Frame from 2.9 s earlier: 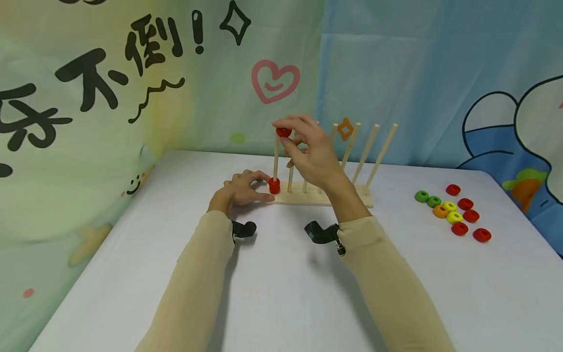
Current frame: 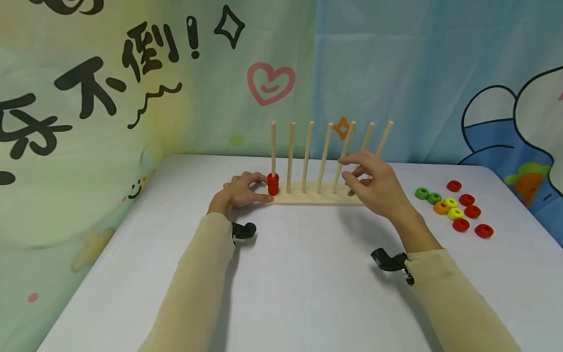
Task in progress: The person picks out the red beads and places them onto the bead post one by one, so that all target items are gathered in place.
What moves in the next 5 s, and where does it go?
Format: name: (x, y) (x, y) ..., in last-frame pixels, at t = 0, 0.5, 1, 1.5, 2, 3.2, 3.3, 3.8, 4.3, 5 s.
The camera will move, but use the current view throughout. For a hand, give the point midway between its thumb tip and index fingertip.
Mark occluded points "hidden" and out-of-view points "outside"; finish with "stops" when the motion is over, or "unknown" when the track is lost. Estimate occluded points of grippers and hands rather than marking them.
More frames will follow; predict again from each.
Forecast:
red bead: (461, 225) (461, 225) (461, 225) (461, 225) (461, 225) (461, 225) (458, 226) (452, 232) (451, 220) (430, 207)
right hand: (346, 171) (358, 177) (376, 183) (398, 193) (424, 198) (461, 218) (461, 220) (451, 233) (447, 221) (428, 210)

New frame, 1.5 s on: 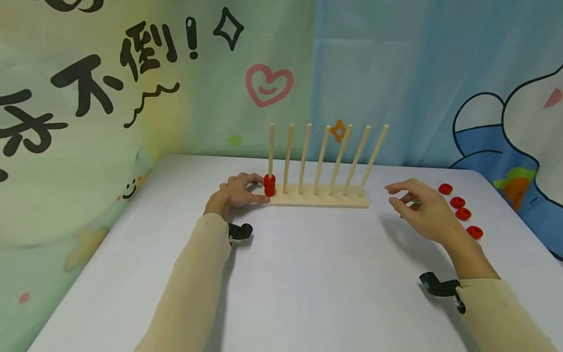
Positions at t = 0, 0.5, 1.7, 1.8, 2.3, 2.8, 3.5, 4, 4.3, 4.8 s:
red bead: (451, 226) (451, 226) (451, 226) (450, 226) (445, 232) (444, 221) (424, 208) (407, 199) (397, 190) (379, 183)
right hand: (392, 195) (418, 199) (452, 219) (452, 221) (443, 234) (439, 222) (421, 211) (405, 201) (394, 193) (377, 185)

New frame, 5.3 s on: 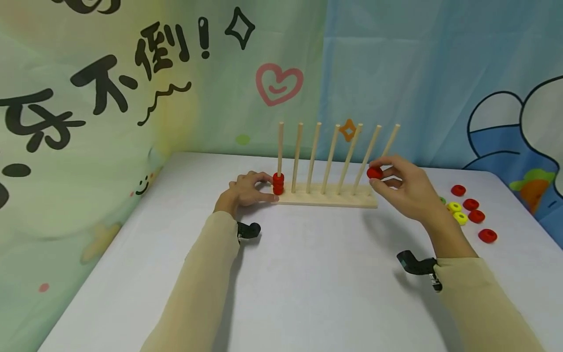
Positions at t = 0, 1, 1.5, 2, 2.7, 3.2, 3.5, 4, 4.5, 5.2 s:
red bead: (375, 173) (343, 165) (322, 163) (306, 158) (290, 138) (287, 127) (284, 123) (279, 172) stops
right hand: (374, 175) (346, 169) (327, 166) (309, 161) (294, 140) (290, 131) (286, 126) (282, 129) (289, 156) (317, 176)

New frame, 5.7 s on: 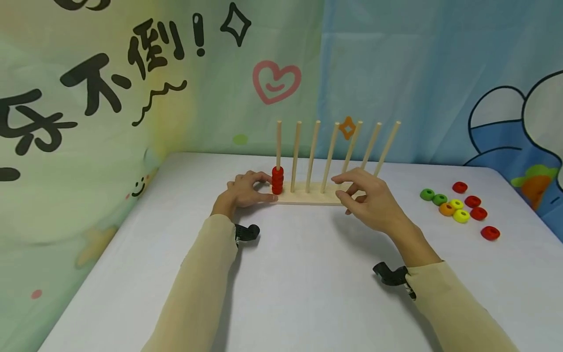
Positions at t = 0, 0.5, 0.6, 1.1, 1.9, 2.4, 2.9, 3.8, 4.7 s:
right hand: (340, 190) (361, 191) (367, 191) (391, 193) (417, 193) (443, 200) (459, 204) (474, 218) (483, 238)

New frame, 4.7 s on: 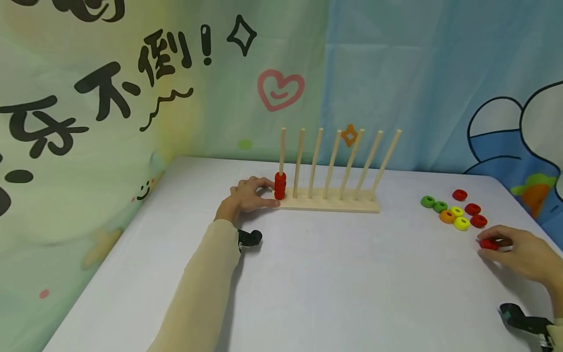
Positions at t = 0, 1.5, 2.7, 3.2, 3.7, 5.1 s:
red bead: (488, 244) (441, 212) (406, 192) (395, 186) (384, 180) (339, 164)
right hand: (484, 245) (440, 214) (401, 191) (389, 186) (377, 181) (335, 164)

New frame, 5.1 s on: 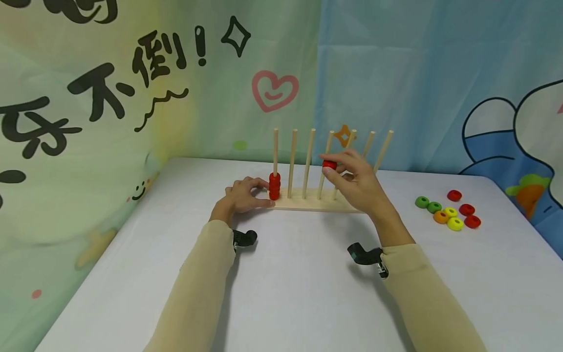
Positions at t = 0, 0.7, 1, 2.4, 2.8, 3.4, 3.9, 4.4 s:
red bead: (330, 164) (307, 160) (296, 159) (277, 128) (275, 171) stops
right hand: (328, 165) (306, 161) (298, 159) (280, 130) (277, 133) (289, 146) (311, 161) (353, 172)

